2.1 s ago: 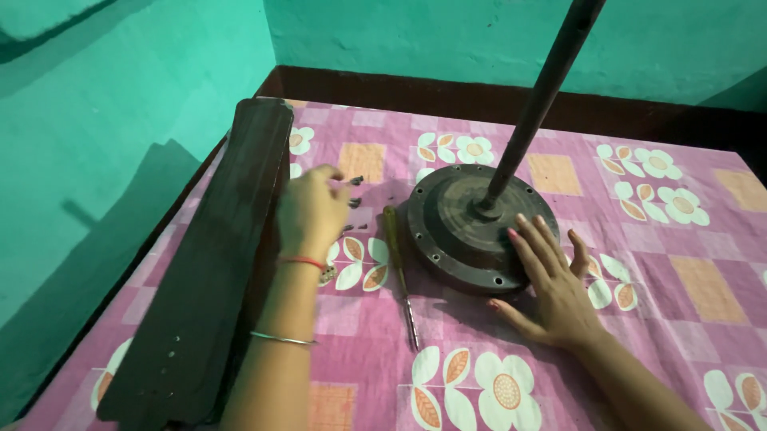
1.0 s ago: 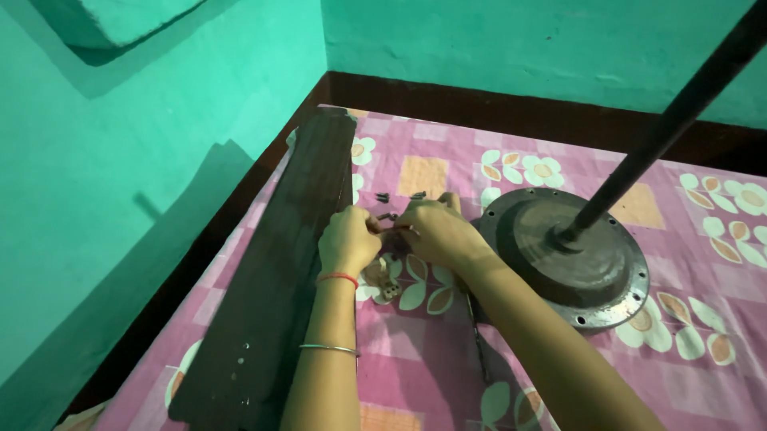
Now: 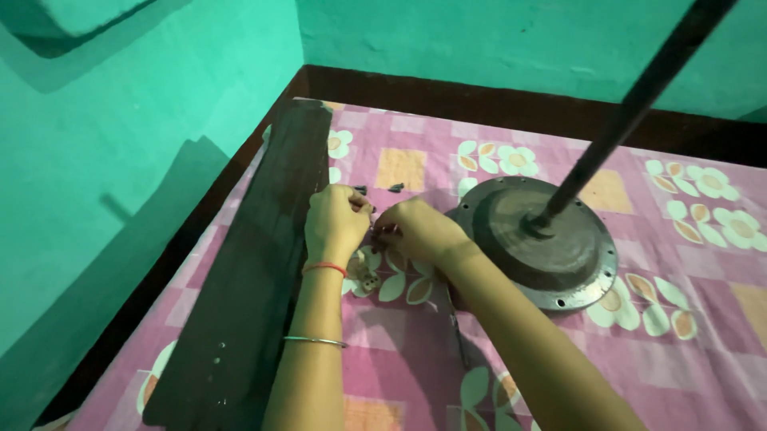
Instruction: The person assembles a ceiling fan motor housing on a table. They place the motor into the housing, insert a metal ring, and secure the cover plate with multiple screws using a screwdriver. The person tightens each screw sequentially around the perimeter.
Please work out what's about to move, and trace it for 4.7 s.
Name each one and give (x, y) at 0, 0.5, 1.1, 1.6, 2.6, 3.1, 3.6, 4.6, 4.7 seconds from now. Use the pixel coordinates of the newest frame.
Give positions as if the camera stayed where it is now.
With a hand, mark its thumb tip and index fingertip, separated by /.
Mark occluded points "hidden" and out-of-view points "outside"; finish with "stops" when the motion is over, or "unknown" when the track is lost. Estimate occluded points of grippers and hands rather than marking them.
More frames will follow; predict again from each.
small dark screw: hidden hidden (591, 268) (592, 272) (606, 265) (603, 265) (602, 269) (569, 298) (569, 298)
left hand: (368, 205)/(364, 204) (400, 189)/(399, 183) (564, 276)/(558, 266) (546, 305)/(542, 293) (569, 356)/(567, 311) (574, 361)/(573, 313) (575, 361)/(576, 308) (562, 336)/(565, 284) (563, 336)/(563, 283)
right hand: (387, 239)/(379, 230) (450, 246)/(441, 233) (588, 274)/(594, 263) (590, 277)/(596, 265) (603, 269)/(610, 259) (600, 270)/(607, 261) (596, 275)/(605, 265) (566, 304)/(570, 293) (566, 304)/(570, 296)

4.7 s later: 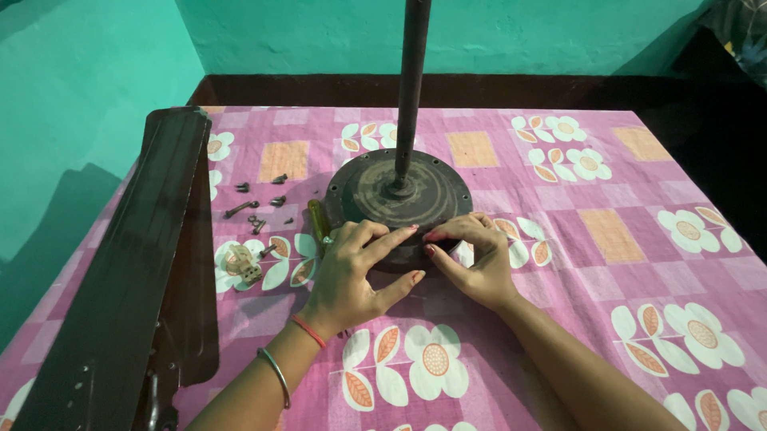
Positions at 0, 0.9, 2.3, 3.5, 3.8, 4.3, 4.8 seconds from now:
yellow-handled screwdriver: (320, 227) (328, 244) (322, 250) (421, 180) (480, 184) (422, 204) (396, 189)
left hand: (419, 275)/(412, 228) (336, 249)/(312, 212) (332, 252)/(308, 215) (442, 210)/(442, 189) (467, 213)/(481, 158) (440, 221)/(417, 156) (415, 200)/(403, 163)
right hand: (430, 250)/(431, 241) (484, 209)/(484, 196) (403, 327)/(398, 303) (417, 280)/(465, 181) (425, 263)/(459, 180) (420, 276)/(487, 173) (415, 277)/(483, 170)

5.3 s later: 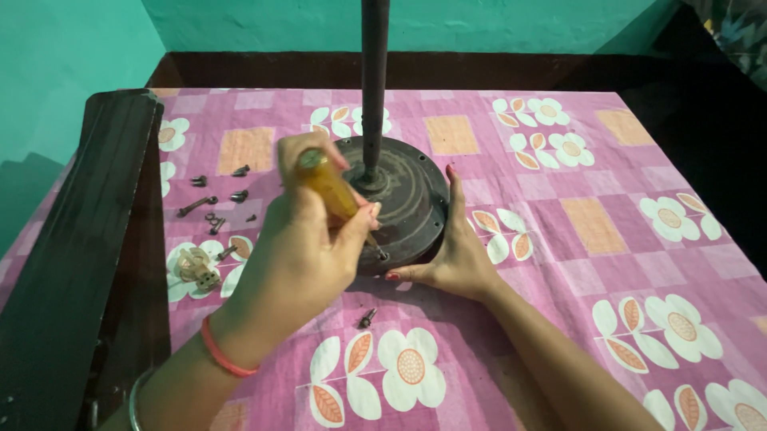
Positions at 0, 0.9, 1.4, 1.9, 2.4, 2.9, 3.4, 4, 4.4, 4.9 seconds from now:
yellow-handled screwdriver: (340, 198) (389, 173) (360, 180) (352, 184) (401, 171) (381, 175) (311, 139) (214, 111) (273, 131) (322, 156)
dark fan motor housing with rod: (381, 200) (394, 208) (392, 211) (386, 213) (364, 237) (324, 220) stops
small dark screw: (368, 318) (368, 318) (368, 318) (368, 318) (368, 318) (353, 319) (383, 273) (388, 249) stops
left hand: (365, 207)/(343, 175) (413, 189)/(392, 119) (391, 205)/(380, 178) (381, 201)/(369, 173) (415, 195)/(385, 120) (405, 195)/(371, 127) (356, 150)/(290, 63) (266, 111)/(142, 7) (329, 139)/(186, 13) (374, 164)/(274, 53)
right hand: (389, 282)/(458, 165) (395, 278)/(457, 169) (393, 280)/(457, 167) (396, 278)/(456, 167) (406, 275)/(455, 172) (384, 343)/(351, 332) (387, 282)/(383, 279) (397, 259)/(387, 244) stops

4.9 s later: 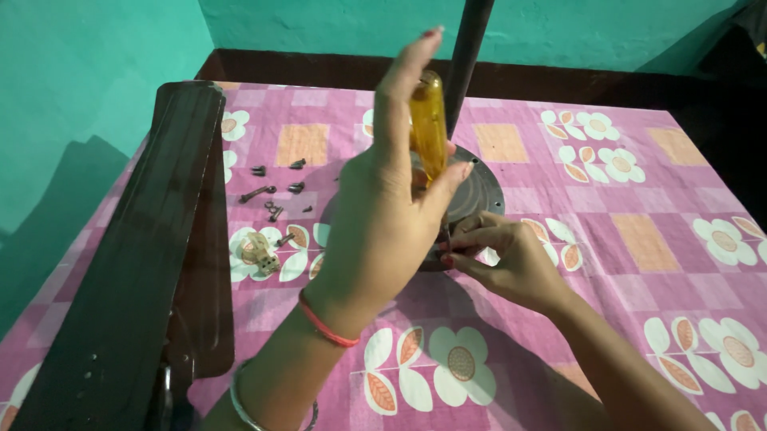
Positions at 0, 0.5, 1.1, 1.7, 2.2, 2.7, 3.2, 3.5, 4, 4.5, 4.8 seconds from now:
yellow-handled screwdriver: (433, 150) (445, 153) (460, 159) (484, 137) (506, 131) (507, 134) (499, 134) stops
left hand: (471, 161)/(418, 50) (483, 170)/(449, 75) (494, 181)/(478, 76) (513, 143)/(516, 59) (531, 146)/(543, 44) (529, 143)/(538, 53) (524, 152)/(526, 53) (527, 145)/(530, 46) (512, 146)/(523, 49) stops

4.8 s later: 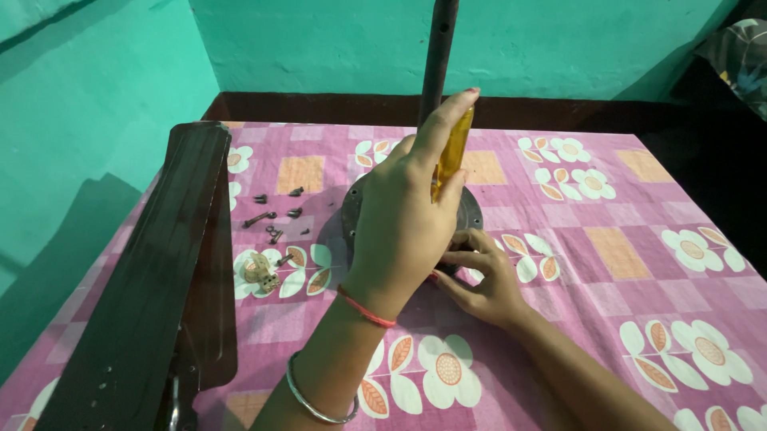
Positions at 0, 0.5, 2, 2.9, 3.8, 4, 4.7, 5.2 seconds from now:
yellow-handled screwdriver: (452, 153) (457, 159) (453, 159) (455, 159) (475, 174) (457, 162) (475, 148) (472, 147)
dark fan motor housing with rod: (464, 214) (464, 226) (466, 227) (449, 232) (451, 249) stops
left hand: (468, 168)/(468, 92) (476, 172)/(471, 91) (467, 172)/(462, 95) (477, 162)/(466, 96) (490, 187)/(495, 122) (473, 174)/(476, 97) (484, 162)/(491, 87) (488, 163)/(479, 93)
right hand: (437, 277)/(434, 258) (469, 235)/(465, 235) (466, 238)/(457, 237) (465, 237)/(460, 237) (449, 262)/(489, 232) (450, 263)/(487, 231) (451, 262)/(466, 231) (450, 263)/(464, 230)

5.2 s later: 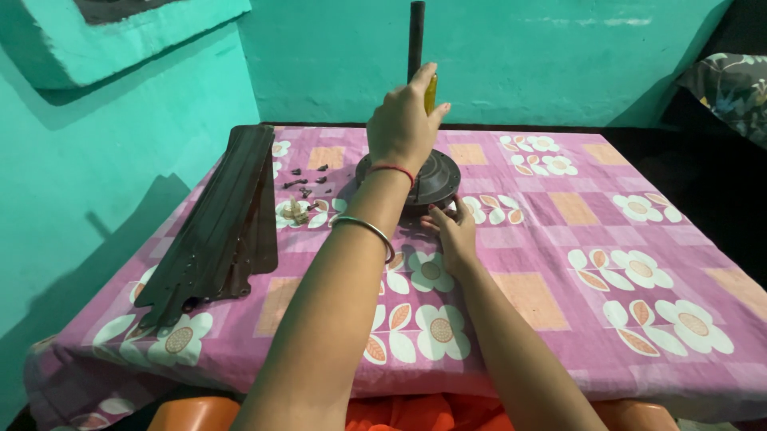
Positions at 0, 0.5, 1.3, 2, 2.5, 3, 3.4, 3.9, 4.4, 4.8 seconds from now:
yellow-handled screwdriver: (430, 98) (431, 94) (432, 98) (431, 96) (417, 93) (422, 99) (429, 100) (419, 93) (432, 94) (440, 84)
left hand: (441, 108)/(431, 64) (439, 106)/(436, 61) (440, 114)/(432, 61) (437, 112)/(434, 57) (424, 112)/(419, 56) (431, 117)/(427, 57) (435, 113)/(436, 60) (433, 101)/(428, 56) (440, 102)/(441, 55) (443, 96)/(444, 54)
right hand: (432, 209)/(445, 190) (432, 210)/(448, 190) (433, 212)/(448, 191) (428, 199)/(441, 199) (426, 197)/(437, 197) (417, 202)/(423, 196) stops

